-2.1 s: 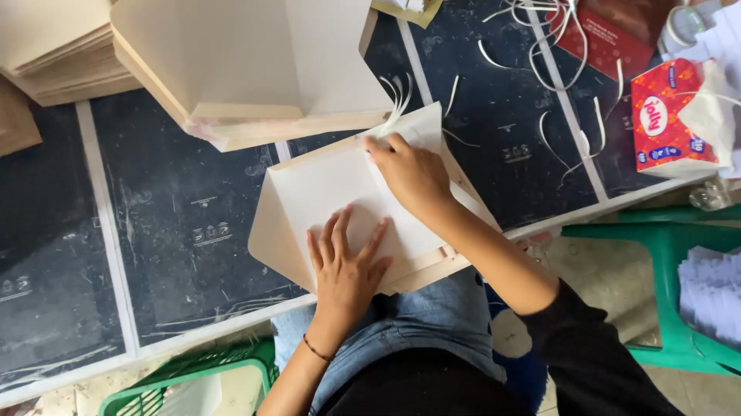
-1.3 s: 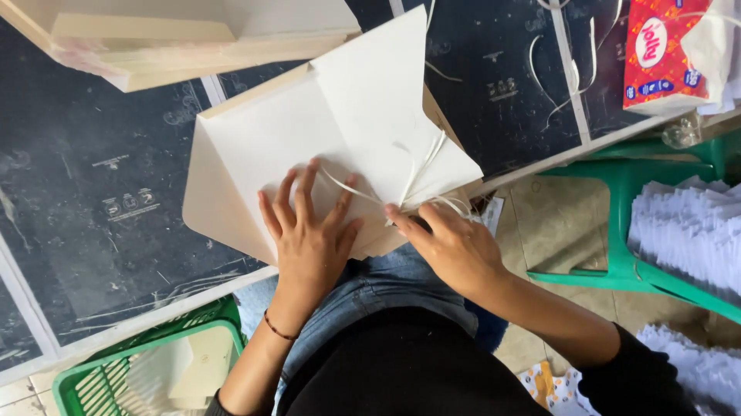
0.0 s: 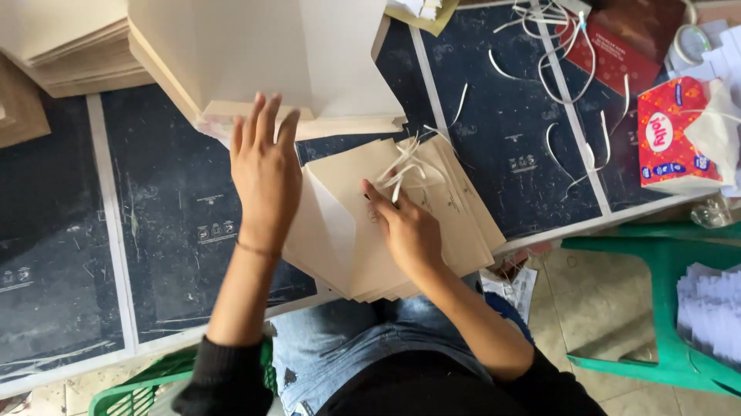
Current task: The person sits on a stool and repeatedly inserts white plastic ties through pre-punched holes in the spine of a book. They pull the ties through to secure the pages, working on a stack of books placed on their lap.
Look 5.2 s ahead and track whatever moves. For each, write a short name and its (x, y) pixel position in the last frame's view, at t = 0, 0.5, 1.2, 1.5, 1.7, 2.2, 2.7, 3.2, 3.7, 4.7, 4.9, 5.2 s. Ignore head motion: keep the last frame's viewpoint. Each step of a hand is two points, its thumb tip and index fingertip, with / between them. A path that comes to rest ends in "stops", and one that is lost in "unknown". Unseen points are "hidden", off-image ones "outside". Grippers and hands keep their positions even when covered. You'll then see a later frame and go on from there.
bunch of white paper strips: (403, 168) (396, 143) (387, 110) (443, 166) (432, 230) (548, 120) (463, 144) (396, 162) (397, 161) (420, 128) (426, 104) (459, 194)
cream paper envelope: (266, 49) (357, 192) (344, 203) (342, 199) (356, 197) (358, 196) (382, 200) (352, 213) (355, 216) hidden hidden hidden
cream paper envelope: hidden (274, 93) (274, 93) (274, 93) (274, 93) (274, 93) (274, 93) (274, 93) (299, 76) (362, 215) (356, 206) (368, 200)
left hand: (287, 139)/(295, 117) (376, 264)/(374, 271) (375, 259)/(369, 226) (377, 258)/(367, 226) (376, 259)/(366, 228) (352, 263)/(371, 225) (385, 267)/(370, 167) (285, 136)/(281, 94) (308, 120)/(301, 98) (394, 267)/(396, 239) (394, 266)/(396, 239) (396, 263)/(387, 223)
right hand: (375, 210)/(363, 184) (423, 167)/(427, 181) (370, 142)/(355, 130) (415, 213)/(397, 199) (417, 268)/(404, 253) (533, 149)/(528, 119) (433, 176)/(417, 155) (375, 205)/(363, 181) (372, 205)/(365, 180) (391, 168)/(381, 148) (396, 136)/(381, 116) (436, 236)/(421, 223)

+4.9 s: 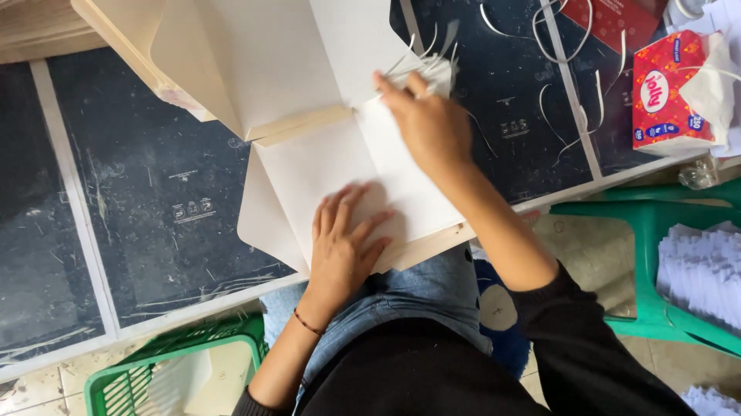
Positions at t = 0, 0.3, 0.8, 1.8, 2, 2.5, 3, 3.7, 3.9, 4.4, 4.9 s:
bunch of white paper strips: (419, 65) (455, 163) (444, 197) (396, 131) (394, 136) (447, 89) (531, 15) (451, 140) (454, 194) (485, 152) (467, 110)
cream paper envelope: (347, 179) (360, 169) (369, 170) (356, 190) (364, 194) hidden hidden hidden hidden hidden hidden
cream paper envelope: (284, 58) (284, 58) (284, 58) (284, 58) (284, 58) (371, 121) (368, 165) (358, 154) (360, 158) (371, 154) (384, 157)
left hand: (389, 240)/(390, 212) (391, 237)/(380, 196) (369, 252)/(380, 204) (353, 222)/(364, 169) (290, 131)/(302, 114) (359, 210)/(353, 207) (371, 247)/(369, 245) (387, 232)/(389, 194) (387, 233)/(388, 195) (367, 242)/(392, 199) (374, 252)/(350, 142)
right hand: (387, 102)/(371, 80) (432, 208)/(416, 195) (435, 245)/(421, 225) (373, 186)/(359, 159) (377, 188)/(362, 164) (380, 183)/(366, 153) (483, 72)/(473, 35) (439, 197)/(416, 184) (439, 240)/(421, 224) (449, 203)/(453, 194) (478, 117)/(456, 131)

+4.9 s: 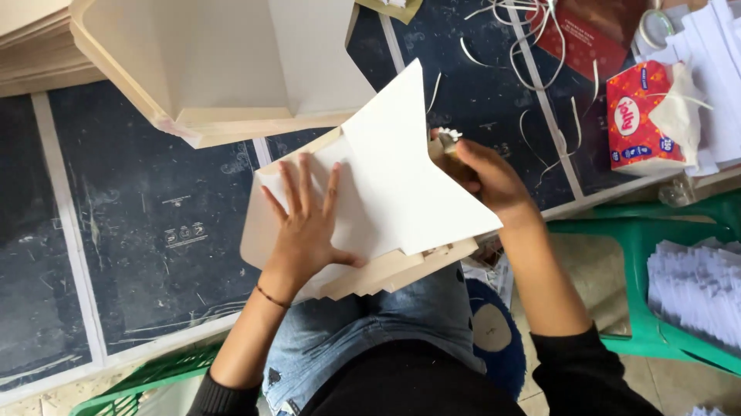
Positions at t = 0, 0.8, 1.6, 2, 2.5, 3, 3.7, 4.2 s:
bunch of white paper strips: (447, 138) (378, 155) (454, 76) (384, 77) (432, 215) (539, 82) (380, 139) (375, 148)
cream paper envelope: (365, 185) (328, 212) hidden hidden hidden hidden hidden hidden
cream paper envelope: (232, 52) (242, 58) (338, 191) (335, 201) (341, 187) (346, 184) (336, 201) (339, 218)
cream paper envelope: hidden hidden (223, 68) (223, 68) (223, 68) (223, 68) (223, 68) (242, 77)
left hand: (363, 273)/(338, 167) (274, 129)/(266, 117) (371, 255)/(377, 225) (369, 261)/(380, 229) (356, 257)/(367, 234) (348, 273)/(335, 186) (335, 232)/(336, 181) (293, 151)/(286, 157)
right hand: (457, 143)/(438, 157) (355, 208)/(345, 185) (431, 125)/(420, 102) (351, 120)/(333, 110) (416, 264)/(401, 247) (516, 108)/(516, 85) (352, 194)/(340, 168) (350, 196)/(341, 173)

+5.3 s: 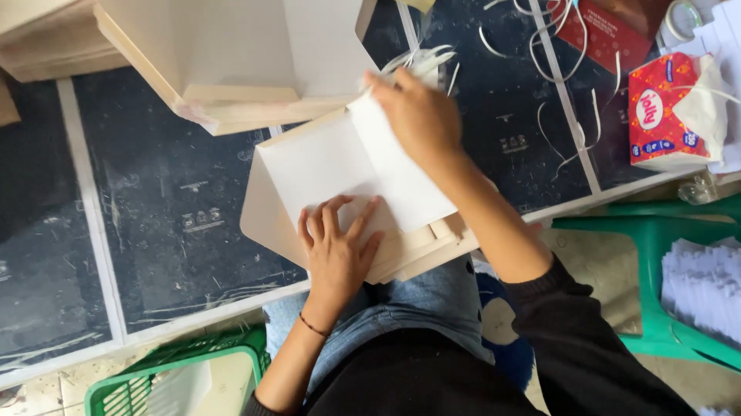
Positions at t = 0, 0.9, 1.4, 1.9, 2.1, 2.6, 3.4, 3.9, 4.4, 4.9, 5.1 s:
bunch of white paper strips: (417, 64) (538, 107) (442, 115) (395, 133) (397, 134) (405, 110) (421, 64) (441, 201) (571, 61) (407, 113) (395, 128)
cream paper envelope: (347, 173) (365, 161) (372, 178) (354, 192) (348, 194) hidden hidden hidden hidden hidden hidden
cream paper envelope: (243, 40) (243, 40) (243, 40) (243, 40) (251, 32) (362, 164) (341, 177) (350, 172) (355, 162) (363, 183) (349, 191)
left hand: (380, 234)/(377, 199) (360, 245)/(374, 205) (382, 255)/(363, 146) (295, 154)/(301, 143) (274, 104)/(272, 73) (372, 246)/(366, 250) (379, 236)/(381, 201) (376, 235)/(381, 200) (356, 256)/(336, 145) (377, 247)/(359, 166) (346, 216)/(346, 161)
right hand: (376, 97)/(365, 83) (514, 148)/(508, 115) (454, 132)/(437, 132) (367, 184)/(359, 160) (363, 186)/(357, 161) (395, 162)/(409, 166) (387, 102)/(370, 82) (420, 250)/(407, 231) (531, 94)/(531, 67) (378, 163)/(370, 140) (364, 181)/(354, 158)

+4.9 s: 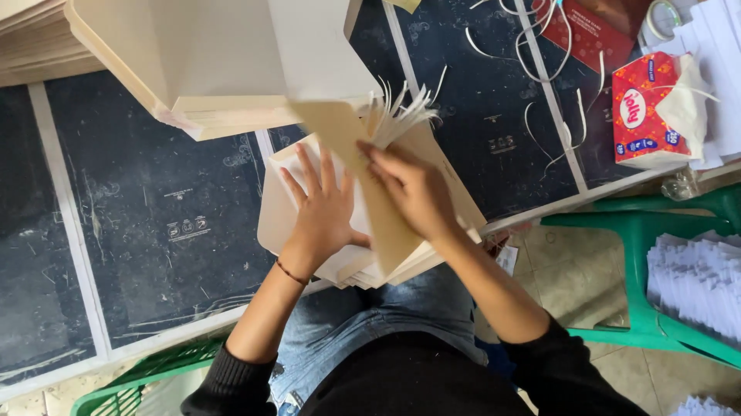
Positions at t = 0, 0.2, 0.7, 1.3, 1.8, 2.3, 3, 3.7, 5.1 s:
bunch of white paper strips: (396, 118) (384, 132) (379, 136) (533, 73) (365, 79) (434, 204) (567, 60) (378, 133) (389, 88)
cream paper envelope: (353, 191) (339, 198) (330, 204) hidden hidden hidden hidden hidden hidden
cream paper envelope: (226, 46) (226, 46) (229, 81) (329, 178) (320, 195) (331, 181) (341, 179) (329, 198) hidden
cream paper envelope: hidden hidden hidden (232, 82) (232, 82) (232, 82) (232, 82) (232, 82) (325, 187)
left hand: (368, 251)/(348, 170) (337, 220)/(335, 165) (294, 118)/(281, 129) (367, 244)/(360, 249) (359, 238)/(362, 208) (363, 243)/(367, 214) (345, 256)/(346, 191) (350, 225)/(342, 165) (371, 242)/(368, 202)
right hand: (368, 169)/(359, 146) (354, 186)/(344, 163) (358, 188)/(345, 164) (484, 88)/(480, 59) (324, 102)/(349, 127) (415, 252)/(398, 233) (513, 93)/(509, 78) (350, 190)/(338, 167) (354, 134)/(343, 121)

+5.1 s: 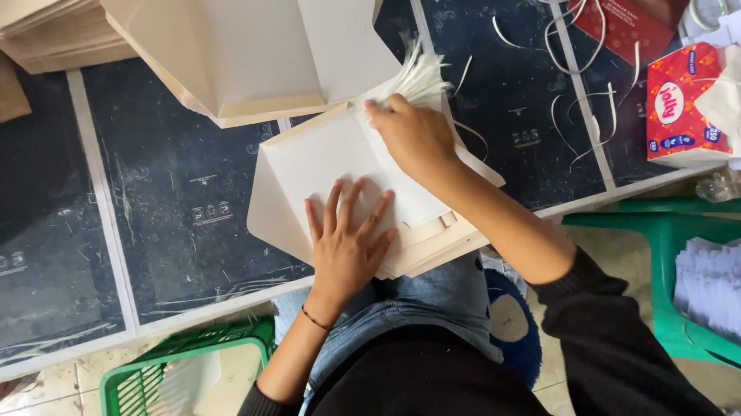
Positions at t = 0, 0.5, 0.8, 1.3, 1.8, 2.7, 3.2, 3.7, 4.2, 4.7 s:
bunch of white paper strips: (415, 79) (438, 140) (464, 187) (568, 42) (413, 109) (420, 82) (423, 68) (471, 105) (469, 179) (475, 93)
cream paper envelope: (353, 173) (359, 160) (365, 160) (383, 163) (375, 181) hidden hidden hidden hidden hidden
cream paper envelope: (261, 49) (261, 49) (261, 49) (261, 49) (261, 49) (393, 155) (367, 170) (365, 159) (373, 155) (380, 150)
left hand: (391, 233)/(390, 193) (391, 231)/(390, 192) (391, 230)/(391, 191) (373, 243)/(348, 143) (390, 220)/(378, 155) (390, 233)/(386, 229) (391, 219)/(394, 189) (388, 222)/(390, 192) (386, 227)/(393, 192) (380, 240)/(345, 133)
right hand: (378, 125)/(367, 112) (422, 198)/(404, 187) (436, 237)/(425, 220) (523, 83)/(512, 57) (383, 169)/(366, 145) (400, 154)/(388, 125) (389, 128)/(377, 105) (427, 151)/(418, 139) (444, 229)/(429, 211) (492, 87)/(476, 90)

